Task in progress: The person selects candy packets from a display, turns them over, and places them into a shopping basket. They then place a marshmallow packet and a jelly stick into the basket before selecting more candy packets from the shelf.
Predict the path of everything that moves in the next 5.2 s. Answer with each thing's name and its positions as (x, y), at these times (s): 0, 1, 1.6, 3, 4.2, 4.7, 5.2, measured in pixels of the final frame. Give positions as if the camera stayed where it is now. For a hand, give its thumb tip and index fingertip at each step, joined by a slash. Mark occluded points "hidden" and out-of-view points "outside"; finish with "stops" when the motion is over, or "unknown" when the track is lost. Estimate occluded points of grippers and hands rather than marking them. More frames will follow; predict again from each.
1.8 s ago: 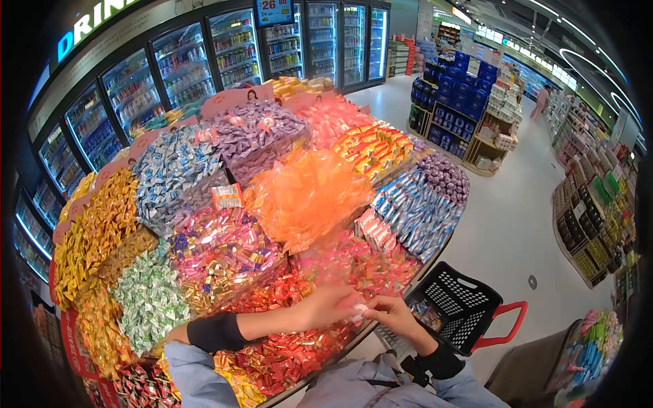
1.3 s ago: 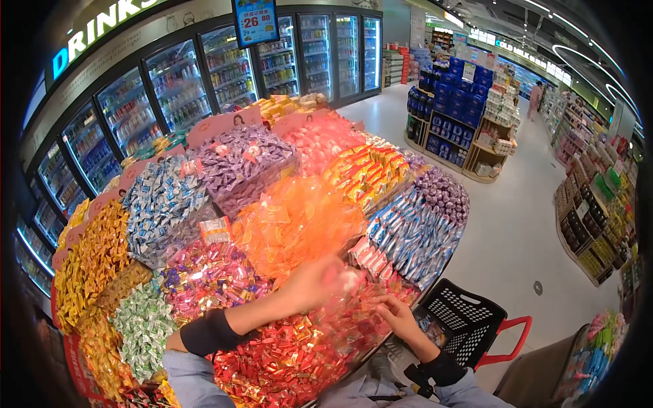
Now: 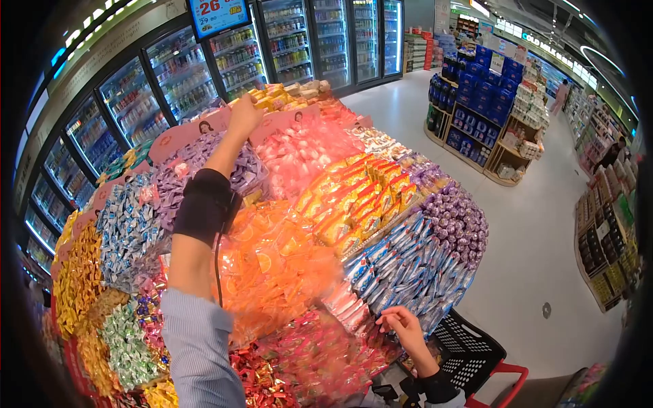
pink marshmallow packet: hidden (211, 174) (280, 298) hidden hidden hidden hidden
pink marshmallow packet: (148, 193) (148, 193) (148, 193) (148, 193) hidden (152, 190) (164, 196)
left hand: (264, 110)/(254, 102) (217, 173)/(208, 166) (268, 302)/(268, 300) (281, 168)/(279, 159) (169, 156)/(166, 149) (150, 192)/(149, 186) (167, 199)/(164, 191)
right hand: (390, 317)/(384, 313) (361, 334)/(357, 330) (347, 332)/(340, 329) (354, 340)/(347, 339) (365, 332)/(359, 331) (358, 334)/(353, 334) (333, 292)/(326, 290)

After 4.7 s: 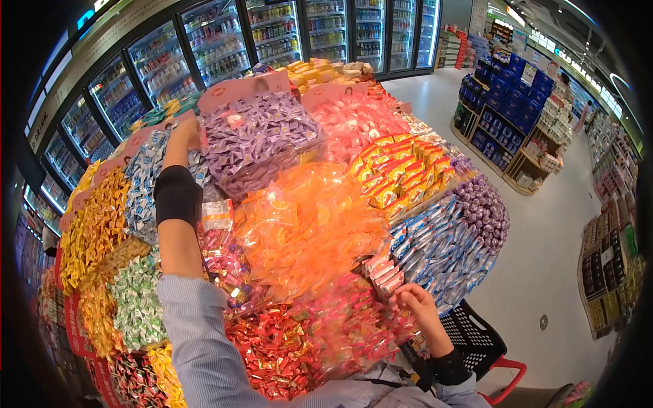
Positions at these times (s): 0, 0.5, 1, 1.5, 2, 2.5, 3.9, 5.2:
pink marshmallow packet: (200, 137) (239, 142) (375, 303) (383, 310) (386, 296) (406, 177) hidden hidden
left hand: (197, 138)/(196, 133) (246, 133)/(244, 125) (353, 313)/(359, 317) (354, 321)/(361, 322) (358, 308)/(366, 308) (358, 308)/(364, 298) (336, 286)/(339, 272) (323, 293)/(326, 278)
right hand: (405, 293)/(399, 293) (402, 241)/(393, 240) (403, 255)/(384, 244) (397, 288)/(389, 279) (399, 275)/(395, 271) (415, 168)/(416, 172) (343, 131)/(352, 129) (245, 122)/(246, 115)

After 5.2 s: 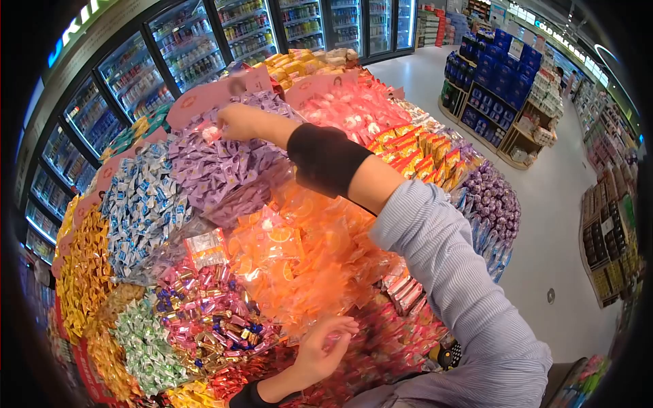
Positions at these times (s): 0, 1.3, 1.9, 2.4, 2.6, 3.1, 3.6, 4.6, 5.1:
pink marshmallow packet: (210, 134) (262, 100) (456, 310) (462, 319) (461, 323) (463, 329) (468, 317) hidden hidden
left hand: (348, 336)/(349, 320) (354, 352)/(354, 336) (432, 326)/(424, 297) (448, 316)/(448, 312) (448, 320)/(448, 316) (449, 321)/(451, 318) (466, 324)/(462, 309) (348, 91)/(326, 86) (350, 73)/(327, 66)
right hand: (223, 136)/(222, 127) (277, 103)/(275, 91) (475, 311)/(474, 301) (476, 322)/(474, 309) (475, 324)/(475, 320) (478, 331)/(478, 330) (480, 320)/(480, 320) (487, 275)/(482, 274) (487, 285)/(482, 283)

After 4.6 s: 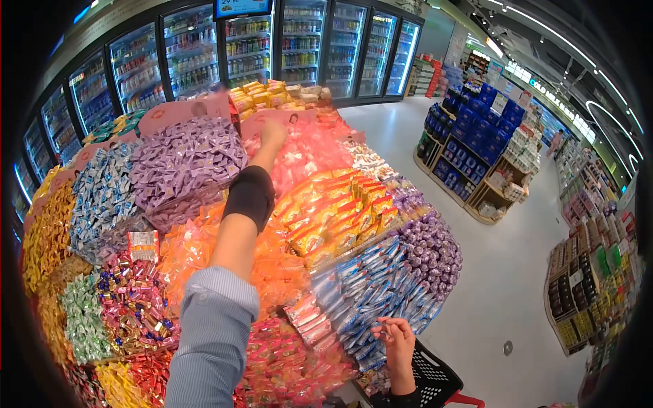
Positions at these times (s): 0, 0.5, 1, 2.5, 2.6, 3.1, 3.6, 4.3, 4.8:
yellow candy packet with red edges: (144, 246) (144, 246) hidden (175, 377) outside outside outside outside outside
left hand: (287, 128)/(271, 122) (283, 113)/(268, 104) (148, 236)/(145, 212) (156, 390)/(168, 380) outside outside outside outside outside
right hand: (393, 324)/(388, 322) (389, 334)/(384, 331) (368, 378)/(361, 375) outside outside outside outside outside outside

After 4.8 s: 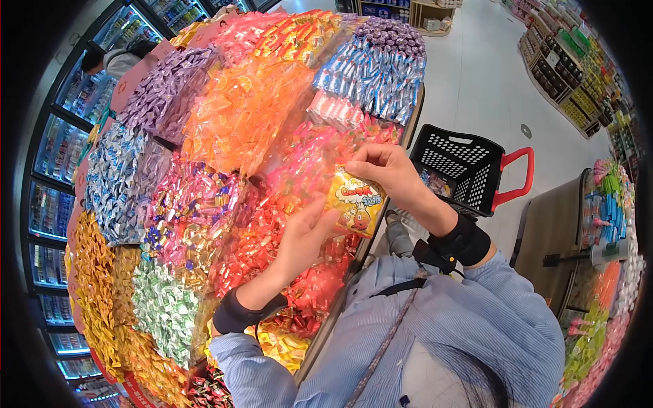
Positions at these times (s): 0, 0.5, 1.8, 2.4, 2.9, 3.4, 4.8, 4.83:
yellow candy packet with red edges: (356, 201) (361, 198) (350, 172) (370, 208) (375, 177) (391, 112) (303, 19) (303, 20)
left hand: (336, 209)/(346, 195) (337, 203)/(351, 199) (335, 195)/(333, 180) (360, 248)/(371, 239) (351, 202)/(362, 193) (375, 128)/(367, 119) (319, 37)/(306, 37) (320, 37)/(308, 37)
right hand: (349, 167)/(353, 173) (354, 165)/(359, 170) (375, 155)/(371, 157) (387, 182)/(386, 178) (391, 163)/(389, 156) (401, 114)/(395, 104) (307, 6)/(302, 2) (304, 8)/(299, 4)

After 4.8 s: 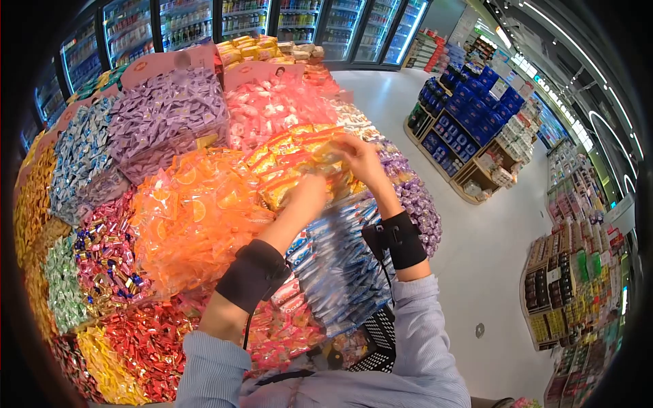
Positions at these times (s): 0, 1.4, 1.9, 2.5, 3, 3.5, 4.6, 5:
left hand: (328, 196)/(318, 185) (326, 196)/(316, 189) (323, 194)/(314, 174) (320, 197)/(307, 184) (325, 193)/(307, 175) (357, 271)/(353, 237) (362, 365)/(369, 351) (354, 355)/(357, 343)
right hand: (338, 153)/(337, 143) (322, 173)/(315, 168) (313, 154)/(307, 145) (306, 172)/(297, 169) (374, 162)/(371, 151) (426, 296)/(426, 289) (406, 397)/(406, 393) (400, 378)/(399, 374)

